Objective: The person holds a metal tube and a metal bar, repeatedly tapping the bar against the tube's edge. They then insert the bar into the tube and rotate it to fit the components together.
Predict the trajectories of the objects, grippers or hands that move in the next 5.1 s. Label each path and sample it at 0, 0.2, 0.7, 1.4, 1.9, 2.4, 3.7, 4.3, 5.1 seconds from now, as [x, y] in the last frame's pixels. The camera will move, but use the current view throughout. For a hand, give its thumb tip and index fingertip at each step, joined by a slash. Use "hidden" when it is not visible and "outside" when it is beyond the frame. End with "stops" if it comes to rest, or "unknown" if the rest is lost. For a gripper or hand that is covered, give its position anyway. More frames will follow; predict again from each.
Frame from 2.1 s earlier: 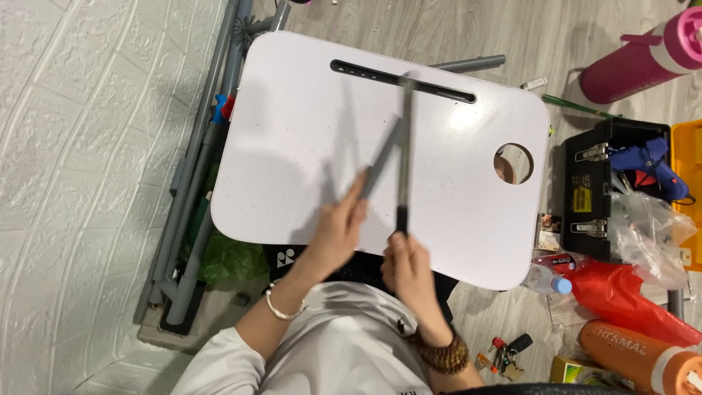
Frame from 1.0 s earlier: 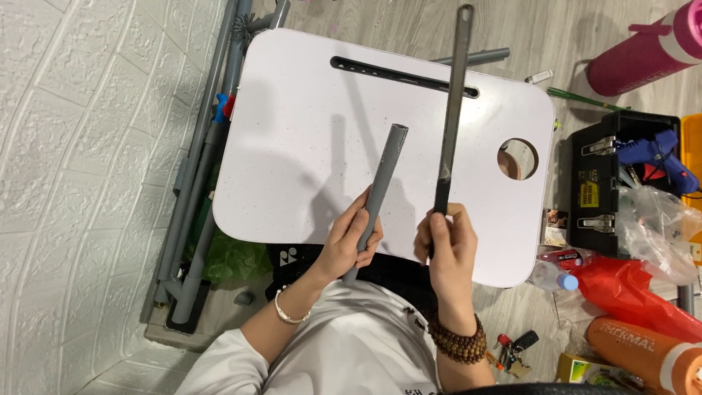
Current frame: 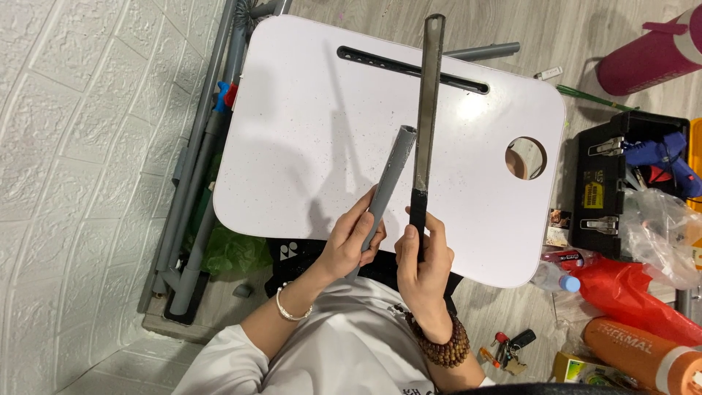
short gray tube: [381, 200] [379, 200] [378, 198] [385, 191] [388, 185] [377, 186] [392, 207] [385, 193] [383, 183]
flat metal saw blade with black handle: [423, 140] [422, 140] [411, 144] [428, 139] [427, 141] [415, 141] [403, 142] [422, 148] [417, 148]
left hand: [367, 213]/[386, 186] [369, 214]/[383, 184] [369, 214]/[381, 183] [375, 209]/[382, 177] [378, 205]/[384, 174] [371, 207]/[374, 177] [383, 217]/[406, 200] [376, 213]/[383, 175] [374, 205]/[379, 167]
right hand: [412, 230]/[406, 213] [411, 229]/[406, 209] [399, 232]/[397, 207] [415, 214]/[397, 221] [413, 212]/[396, 229] [411, 211]/[398, 233] [395, 235]/[399, 248] [425, 224]/[411, 208] [419, 226]/[424, 189]

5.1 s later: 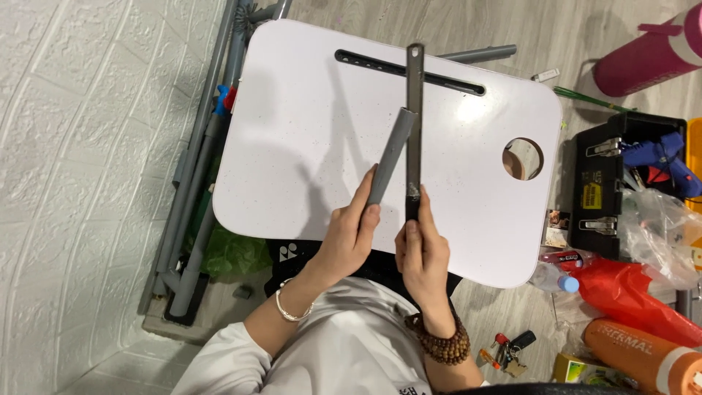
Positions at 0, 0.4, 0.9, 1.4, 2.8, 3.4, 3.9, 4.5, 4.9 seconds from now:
short gray tube: [380, 184] [387, 189] [388, 189] [388, 191] [384, 190] [397, 191] [373, 167] [391, 195] [384, 180]
flat metal saw blade with black handle: [414, 149] [426, 136] [423, 138] [424, 138] [427, 143] [440, 142] [399, 171] [431, 151] [417, 162]
left hand: [371, 205]/[376, 168] [383, 211]/[384, 174] [380, 212]/[383, 174] [377, 211]/[389, 175] [374, 207]/[380, 175] [389, 212]/[393, 176] [371, 194]/[368, 155] [387, 213]/[385, 175] [377, 200]/[379, 167]
right hand: [416, 227]/[421, 190] [419, 215]/[427, 180] [418, 217]/[425, 180] [418, 228]/[433, 188] [418, 225]/[431, 187] [422, 218]/[440, 181] [394, 242]/[407, 205] [415, 220]/[432, 185] [410, 235]/[419, 202]

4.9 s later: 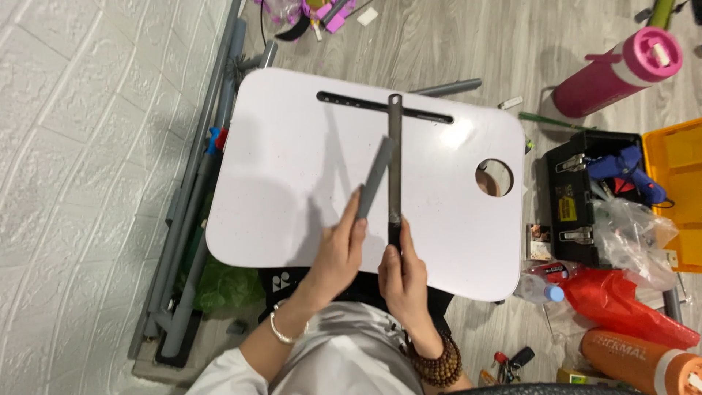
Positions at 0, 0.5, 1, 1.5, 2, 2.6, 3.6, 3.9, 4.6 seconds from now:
short gray tube: [365, 202] [392, 226] [359, 196] [372, 200] [391, 223] [383, 215] [381, 210] [391, 216] [377, 198]
flat metal saw blade with black handle: [395, 184] [431, 165] [384, 183] [413, 167] [421, 165] [417, 156] [413, 155] [427, 155] [403, 171]
left hand: [360, 221]/[360, 190] [386, 249]/[388, 218] [354, 217]/[355, 186] [376, 226]/[365, 199] [388, 242]/[382, 213] [356, 216]/[354, 187] [373, 221]/[371, 189] [386, 235]/[387, 205] [376, 223]/[372, 193]
right hand: [394, 253]/[400, 221] [412, 236]/[429, 207] [383, 255]/[395, 220] [407, 241]/[418, 206] [415, 230]/[425, 201] [406, 228]/[421, 200] [402, 233]/[416, 205] [415, 229]/[429, 198] [391, 244]/[408, 217]

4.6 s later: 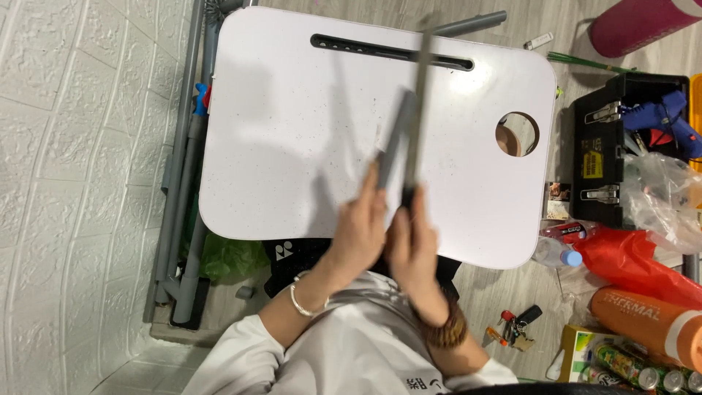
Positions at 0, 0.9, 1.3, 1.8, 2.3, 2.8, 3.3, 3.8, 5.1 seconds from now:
short gray tube: [385, 168] [389, 170] [385, 168] [382, 147] [384, 144] [386, 116] [396, 113] [399, 128] [385, 149]
flat metal saw blade with black handle: [415, 134] [418, 120] [412, 120] [409, 129] [411, 121] [410, 111] [421, 90] [429, 78] [475, 63]
left hand: [384, 197]/[379, 161] [383, 193]/[384, 154] [375, 191]/[379, 153] [370, 179]/[369, 141] [379, 167]/[377, 127] [382, 140]/[380, 99] [391, 140]/[390, 108] [393, 152]/[390, 119] [378, 155]/[390, 134]
right hand: [401, 217]/[420, 187] [406, 208]/[420, 171] [396, 209]/[417, 169] [396, 210]/[413, 173] [403, 196]/[419, 155] [403, 185]/[416, 146] [412, 170]/[428, 133] [414, 162]/[435, 124] [458, 146]/[439, 128]

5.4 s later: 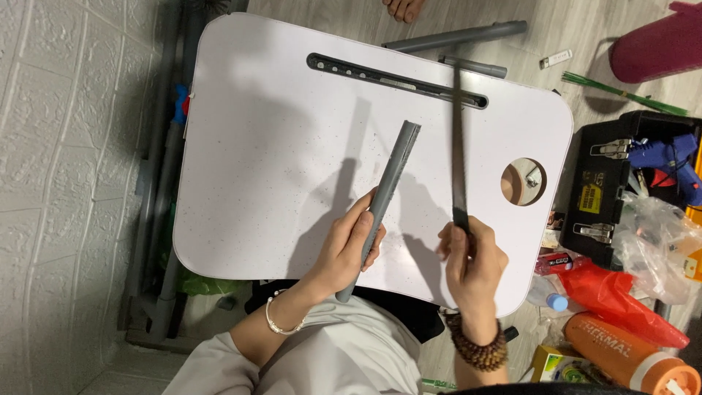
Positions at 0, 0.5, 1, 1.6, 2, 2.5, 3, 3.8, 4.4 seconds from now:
short gray tube: [377, 210] [373, 223] [369, 210] [370, 214] [366, 221] [283, 183] [158, 197] [137, 203] [111, 211]
flat metal saw blade with black handle: [458, 159] [423, 144] [447, 131] [427, 137] [428, 137] [468, 126] [300, 91] [287, 93] [337, 69]
left hand: [366, 215]/[386, 190] [361, 225]/[386, 201] [357, 221]/[379, 193] [354, 233]/[374, 199] [356, 237]/[366, 197] [281, 212]/[279, 175] [154, 218]/[150, 182] [129, 224]/[127, 184] [108, 229]/[111, 183]
right hand: [460, 228]/[455, 218] [476, 193]/[467, 172] [441, 241]/[446, 207] [419, 240]/[416, 205] [412, 236]/[410, 199] [466, 141]/[477, 93] [362, 136]/[340, 109] [355, 137]/[336, 117] [407, 78]/[419, 109]

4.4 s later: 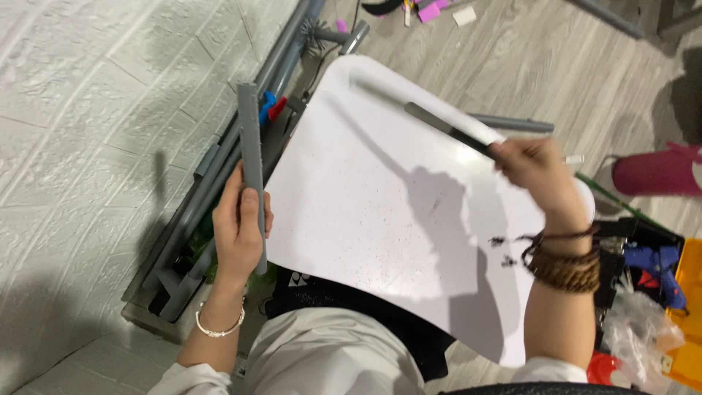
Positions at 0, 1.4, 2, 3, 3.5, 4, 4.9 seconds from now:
short gray tube: [253, 178] [388, 212] [421, 234] [442, 237] [439, 238] [437, 236] [432, 234]
flat metal saw blade with black handle: [437, 122] [452, 196] [471, 201] [482, 188] [474, 190] [488, 191] [482, 188]
left hand: [251, 191]/[257, 156] [381, 228]/[393, 196] [413, 253]/[422, 219] [436, 253]/[443, 224] [434, 255]/[439, 224] [430, 252]/[436, 220] [427, 250]/[432, 217]
right hand: [494, 144]/[495, 169] [462, 296]/[456, 309] [466, 302]/[458, 317] [460, 288]/[459, 265] stops

